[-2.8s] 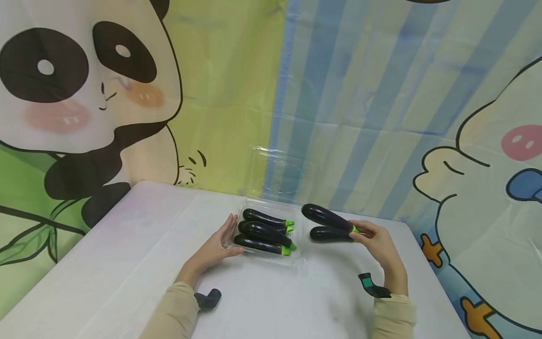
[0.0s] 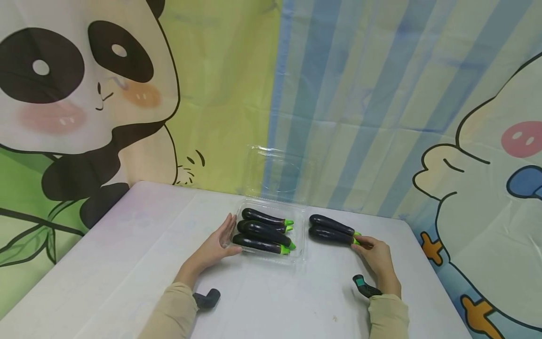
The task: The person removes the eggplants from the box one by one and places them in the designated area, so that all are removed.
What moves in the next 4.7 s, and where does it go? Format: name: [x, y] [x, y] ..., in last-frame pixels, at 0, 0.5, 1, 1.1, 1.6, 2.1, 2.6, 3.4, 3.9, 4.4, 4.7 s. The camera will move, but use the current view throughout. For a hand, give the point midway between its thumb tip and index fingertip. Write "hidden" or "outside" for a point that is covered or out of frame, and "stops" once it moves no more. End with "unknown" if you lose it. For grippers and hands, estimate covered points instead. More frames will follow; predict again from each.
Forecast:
right hand: [353, 242] [354, 243] [353, 241] [353, 239] [324, 228] [290, 236] [283, 242] [283, 241] [280, 238] [278, 236] [278, 234]

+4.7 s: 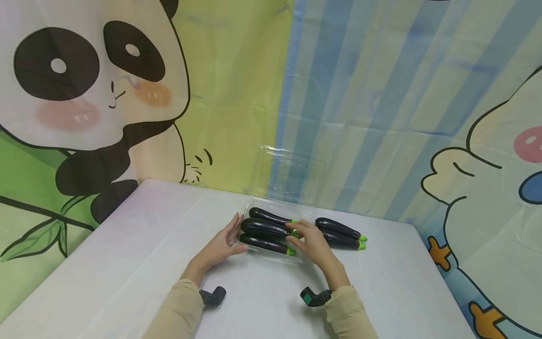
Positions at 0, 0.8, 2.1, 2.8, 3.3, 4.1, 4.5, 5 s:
dark purple eggplant with green stem: [265, 228] [265, 227] [300, 214] [340, 213] [344, 213] [340, 214] [338, 217] [337, 219]
right hand: [284, 234] [287, 233] [326, 219] [368, 223] [369, 223] [362, 223] stops

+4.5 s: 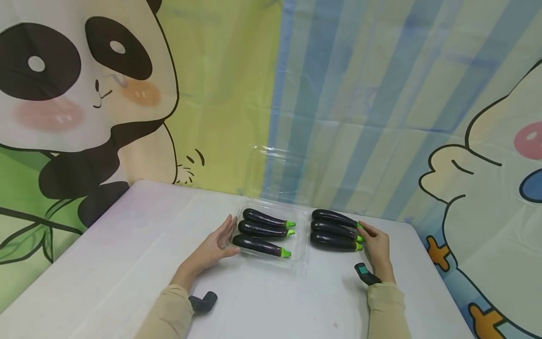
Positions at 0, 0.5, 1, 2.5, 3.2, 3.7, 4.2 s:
right hand: [358, 225] [360, 227] [359, 228] [288, 228] [284, 233] stops

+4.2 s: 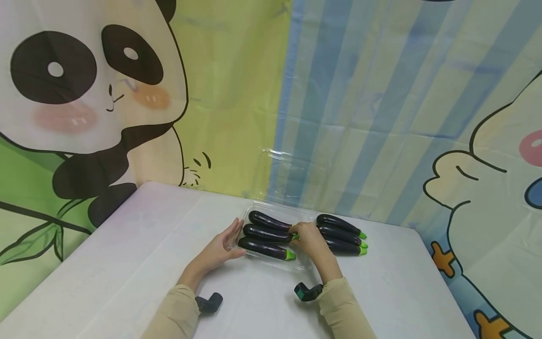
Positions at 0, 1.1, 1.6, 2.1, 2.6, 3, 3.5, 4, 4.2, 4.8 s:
dark purple eggplant with green stem: [268, 234] [270, 234] [266, 231] [273, 227] [310, 215] [338, 211] [347, 218] [344, 223] stops
right hand: [288, 240] [289, 236] [286, 233] [295, 229] [335, 221] [362, 220] [372, 226] [367, 230] [366, 231] [366, 235]

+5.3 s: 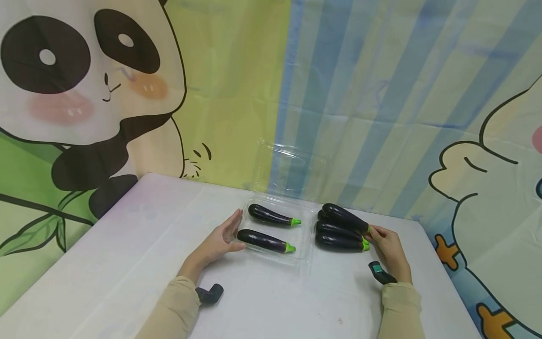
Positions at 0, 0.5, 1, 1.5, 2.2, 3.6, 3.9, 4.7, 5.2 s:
dark purple eggplant with green stem: [345, 218] [344, 216] [344, 214] [341, 218] [340, 220] [333, 223] stops
right hand: [368, 228] [365, 229] [365, 231] [364, 231] [363, 230] [322, 216] [297, 229] [284, 245] [283, 247]

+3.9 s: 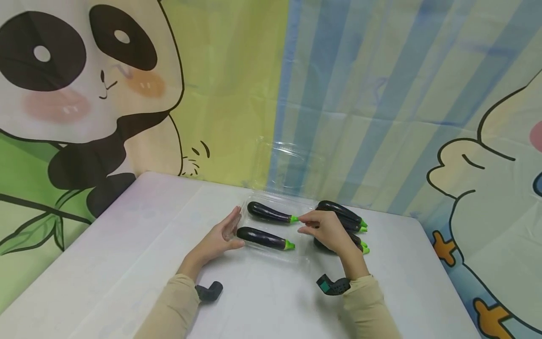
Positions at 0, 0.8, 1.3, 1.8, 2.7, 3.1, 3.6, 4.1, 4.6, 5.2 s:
dark purple eggplant with green stem: [263, 238] [262, 238] [262, 237] [261, 236] [260, 233] [262, 232] [280, 220] [326, 206] [341, 215] [340, 219]
right hand: [296, 227] [284, 243] [282, 244] [282, 245] [282, 234] [284, 231] [305, 220] [353, 210] [367, 222] [364, 230]

